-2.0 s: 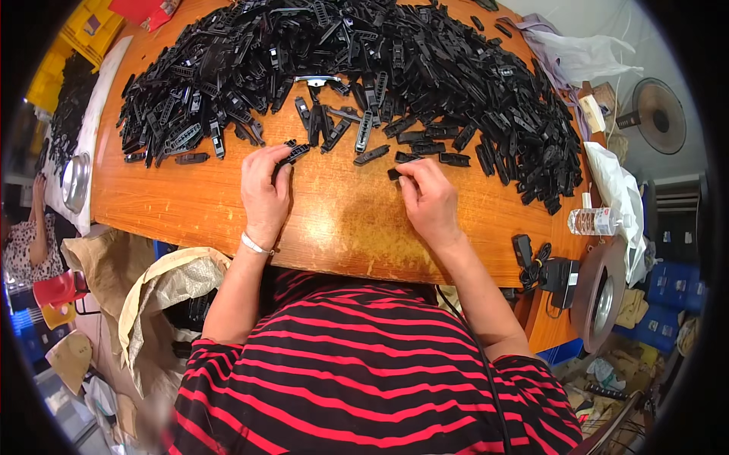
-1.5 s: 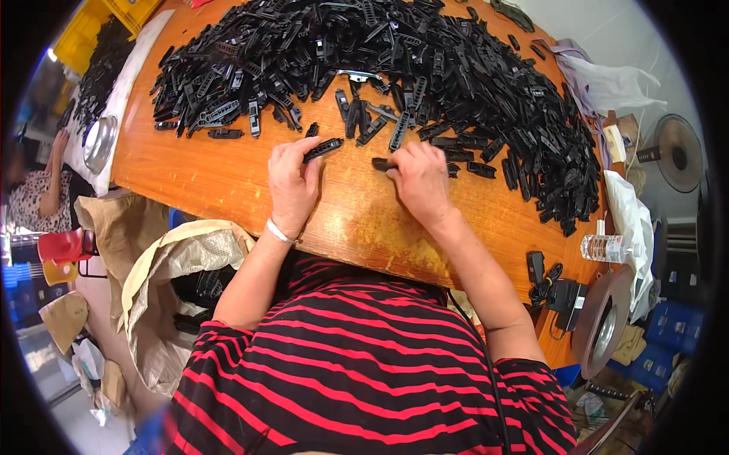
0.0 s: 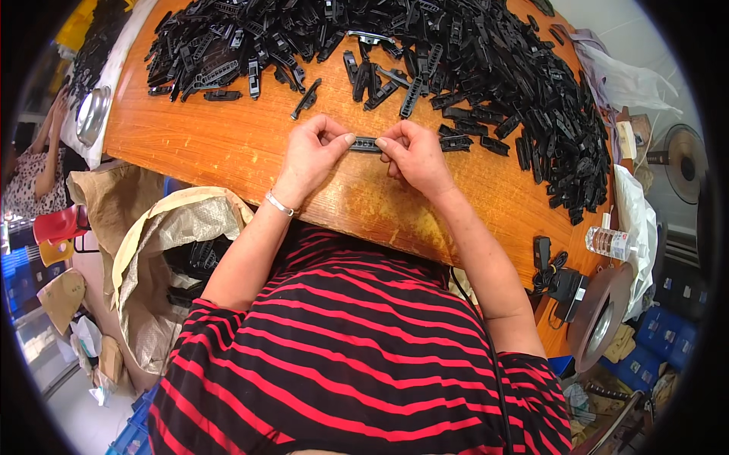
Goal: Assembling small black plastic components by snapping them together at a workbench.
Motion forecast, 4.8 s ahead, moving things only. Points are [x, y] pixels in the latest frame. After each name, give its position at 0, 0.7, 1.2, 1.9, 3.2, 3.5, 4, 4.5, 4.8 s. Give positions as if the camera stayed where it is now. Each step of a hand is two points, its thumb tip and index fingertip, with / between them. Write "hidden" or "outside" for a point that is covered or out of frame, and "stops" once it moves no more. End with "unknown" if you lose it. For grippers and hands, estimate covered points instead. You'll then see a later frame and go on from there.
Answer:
black slotted plastic strip: [305, 99] [305, 99] [305, 99] [323, 105] [355, 153] [357, 148] hidden hidden hidden
black plastic base piece: [454, 144] [454, 144] [444, 141] [359, 152] [354, 160] [356, 153] hidden hidden hidden
black plastic base piece: hidden hidden hidden [454, 136] [454, 136] [454, 136] [449, 133] [385, 147] [374, 147]
left hand: [350, 137]/[343, 137] [334, 136]/[323, 138] [199, 226]/[196, 219] [316, 118]/[306, 106] [344, 149]/[336, 150] [346, 146]/[332, 144] [179, 241]/[172, 237] [378, 103]/[378, 83] [368, 106]/[364, 97]
right hand: [378, 138]/[382, 141] [369, 149]/[385, 147] [449, 149]/[452, 135] [373, 131]/[375, 121] [362, 147]/[374, 148] [363, 149]/[386, 149] [443, 139]/[453, 134] [392, 154]/[398, 148] [381, 153]/[386, 146]

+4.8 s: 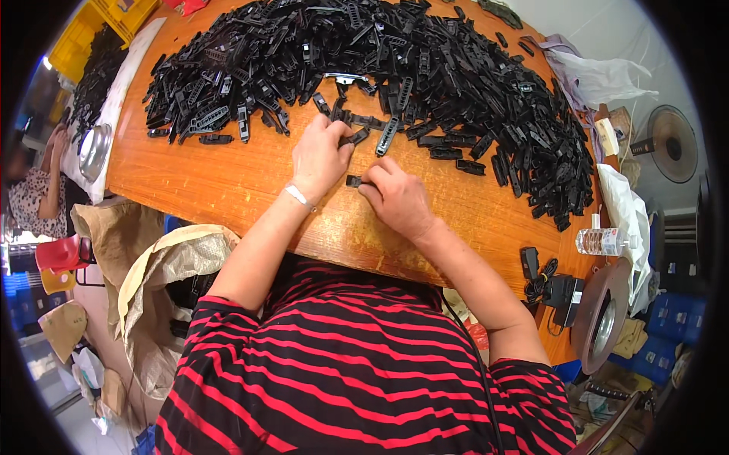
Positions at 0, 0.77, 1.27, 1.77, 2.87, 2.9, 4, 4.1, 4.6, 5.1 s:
black slotted plastic strip: [355, 136] [365, 147] [366, 181] [363, 181] hidden hidden hidden hidden hidden hidden
black slotted plastic strip: [387, 136] [387, 136] [387, 136] [387, 136] [387, 136] [387, 136] [369, 131] [366, 133] [386, 149] [373, 171]
black plastic base piece: hidden [446, 153] [446, 153] [446, 153] [425, 153] [420, 156] [358, 178] [359, 182] [372, 183] [372, 183]
left hand: [349, 144]/[345, 135] [361, 157]/[362, 144] [357, 170]/[354, 167] [354, 171]/[349, 169] [220, 251]/[217, 237] [239, 234]/[235, 221] [364, 145]/[354, 150] [368, 147]/[355, 153] [387, 159]/[378, 157] [367, 152]/[365, 151]
right hand: [363, 187]/[368, 180] [378, 153]/[371, 152] [380, 173]/[385, 179] [374, 176]/[383, 180] [434, 161]/[438, 150] [429, 162]/[433, 151] [364, 175]/[380, 144] [363, 176]/[381, 143] [386, 161]/[388, 152] [384, 171]/[382, 170]

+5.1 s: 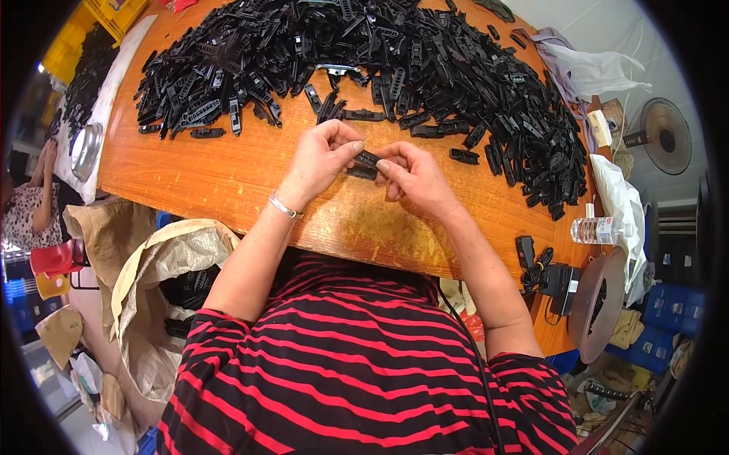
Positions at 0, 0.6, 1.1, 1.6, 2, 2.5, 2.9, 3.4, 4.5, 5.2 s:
black slotted plastic strip: [368, 159] [361, 167] [361, 167] [358, 162] [358, 190] hidden hidden hidden hidden hidden
black plastic base piece: [361, 172] [360, 174] [360, 173] [359, 167] [360, 196] hidden hidden hidden hidden hidden
black plastic base piece: [464, 156] [464, 156] [464, 156] [464, 156] [464, 156] [462, 155] [390, 162] [363, 179] stops
black slotted plastic strip: [335, 113] [335, 113] [335, 113] [335, 113] [335, 113] [335, 113] [335, 113] [355, 125] [367, 146] [358, 179]
left hand: [361, 142]/[358, 141] [351, 154]/[345, 153] [352, 157]/[345, 156] [347, 158]/[335, 153] [350, 187]/[348, 182] [189, 282]/[187, 268] [311, 145]/[306, 131] [343, 132]/[336, 122] [361, 145]/[359, 128] [344, 179]/[343, 171]
right hand: [379, 162]/[376, 161] [371, 164]/[378, 170] [369, 165]/[379, 169] [367, 162]/[383, 163] [365, 187]/[380, 183] [465, 161]/[469, 148] [397, 166]/[400, 157] [367, 188]/[378, 177] [376, 156]/[377, 160] [369, 190]/[376, 189]

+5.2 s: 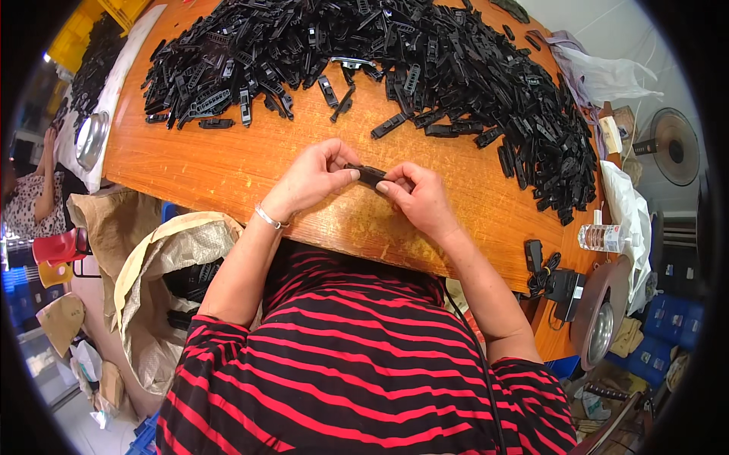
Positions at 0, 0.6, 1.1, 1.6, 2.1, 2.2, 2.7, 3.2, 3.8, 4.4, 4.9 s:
black slotted plastic strip: [388, 125] [388, 125] [388, 125] [388, 125] [388, 125] [388, 125] [388, 125] [388, 125] [388, 125] [391, 122] [364, 121]
black plastic base piece: hidden hidden hidden hidden hidden hidden hidden [440, 128] [440, 128] [424, 119] [361, 169]
left hand: [355, 174]/[354, 166] [360, 186]/[356, 178] [361, 173]/[355, 167] [363, 176]/[350, 174] [364, 162]/[352, 161] [364, 161]/[351, 160] [362, 163]/[348, 157] [368, 182]/[358, 177] [183, 281]/[179, 264] [369, 133]/[364, 120] [355, 124]/[351, 118]
right hand: [379, 186]/[387, 185] [387, 194]/[395, 190] [383, 183]/[395, 183] [379, 187]/[395, 191] [378, 173]/[399, 180] [378, 174]/[399, 182] [379, 170]/[395, 178] [385, 178]/[395, 178] [422, 148]/[423, 142] [423, 133]/[424, 106] [375, 175]/[378, 168]

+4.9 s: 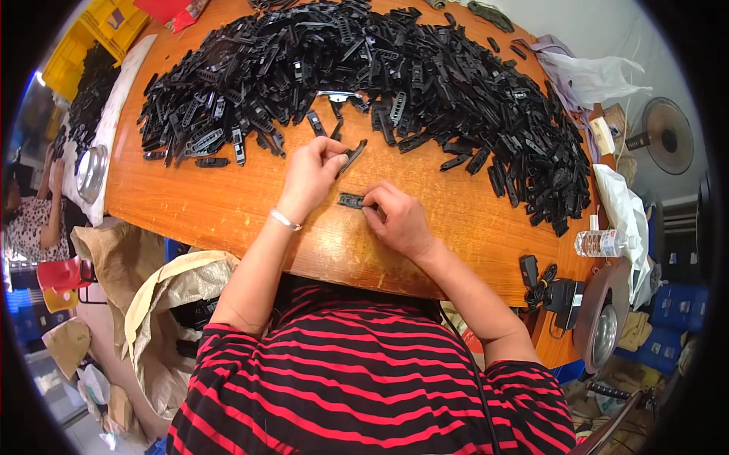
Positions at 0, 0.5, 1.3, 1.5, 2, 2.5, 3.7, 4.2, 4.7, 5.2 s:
black slotted plastic strip: [352, 157] [357, 169] [352, 203] [352, 203] [351, 221] stops
black plastic base piece: [353, 201] [352, 205] [353, 208] [353, 207] [351, 224] stops
black slotted plastic strip: [337, 129] [337, 129] [337, 129] [337, 129] [337, 129] [336, 142] [349, 172] [348, 182] [346, 177] [350, 204]
black plastic base piece: hidden hidden hidden hidden hidden [374, 167] [345, 183] [349, 186] [345, 182] [350, 208]
black plastic base piece: hidden [414, 141] [414, 141] [414, 141] [414, 141] [414, 141] [414, 141] [414, 141] [414, 141] [365, 148]
left hand: [345, 156]/[341, 150] [351, 176]/[352, 163] [342, 199]/[334, 200] [341, 201]/[328, 200] [332, 195]/[319, 193] [331, 151]/[320, 152] [339, 166]/[334, 167] [338, 178]/[329, 182] [328, 178]/[309, 171] [318, 147]/[315, 137]
right hand: [368, 206]/[370, 199] [375, 172]/[372, 177] [363, 198]/[374, 201] [362, 198]/[376, 201] [385, 192]/[391, 186] [380, 177]/[389, 168] [362, 164]/[365, 167] [356, 169]/[363, 174] [353, 173]/[366, 175] [382, 154]/[386, 140]

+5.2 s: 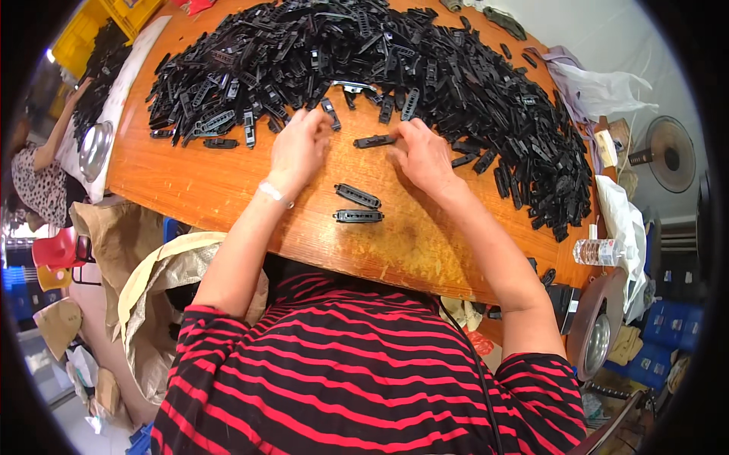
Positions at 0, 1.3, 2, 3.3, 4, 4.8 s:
black plastic base piece: [375, 141] [354, 138] [337, 144] [355, 170] [353, 172] [354, 164]
black slotted plastic strip: [410, 105] [405, 115] [381, 160] [356, 161] [354, 167] [353, 156]
left hand: [327, 137]/[325, 127] [339, 141]/[348, 133] [324, 147]/[335, 127] [347, 154]/[341, 153] [345, 161]/[333, 161] [345, 150]/[333, 153]
right hand: [390, 149]/[395, 135] [421, 130]/[411, 106] [398, 152]/[394, 145] [366, 154]/[376, 157] [362, 162]/[376, 168] [356, 153]/[371, 158]

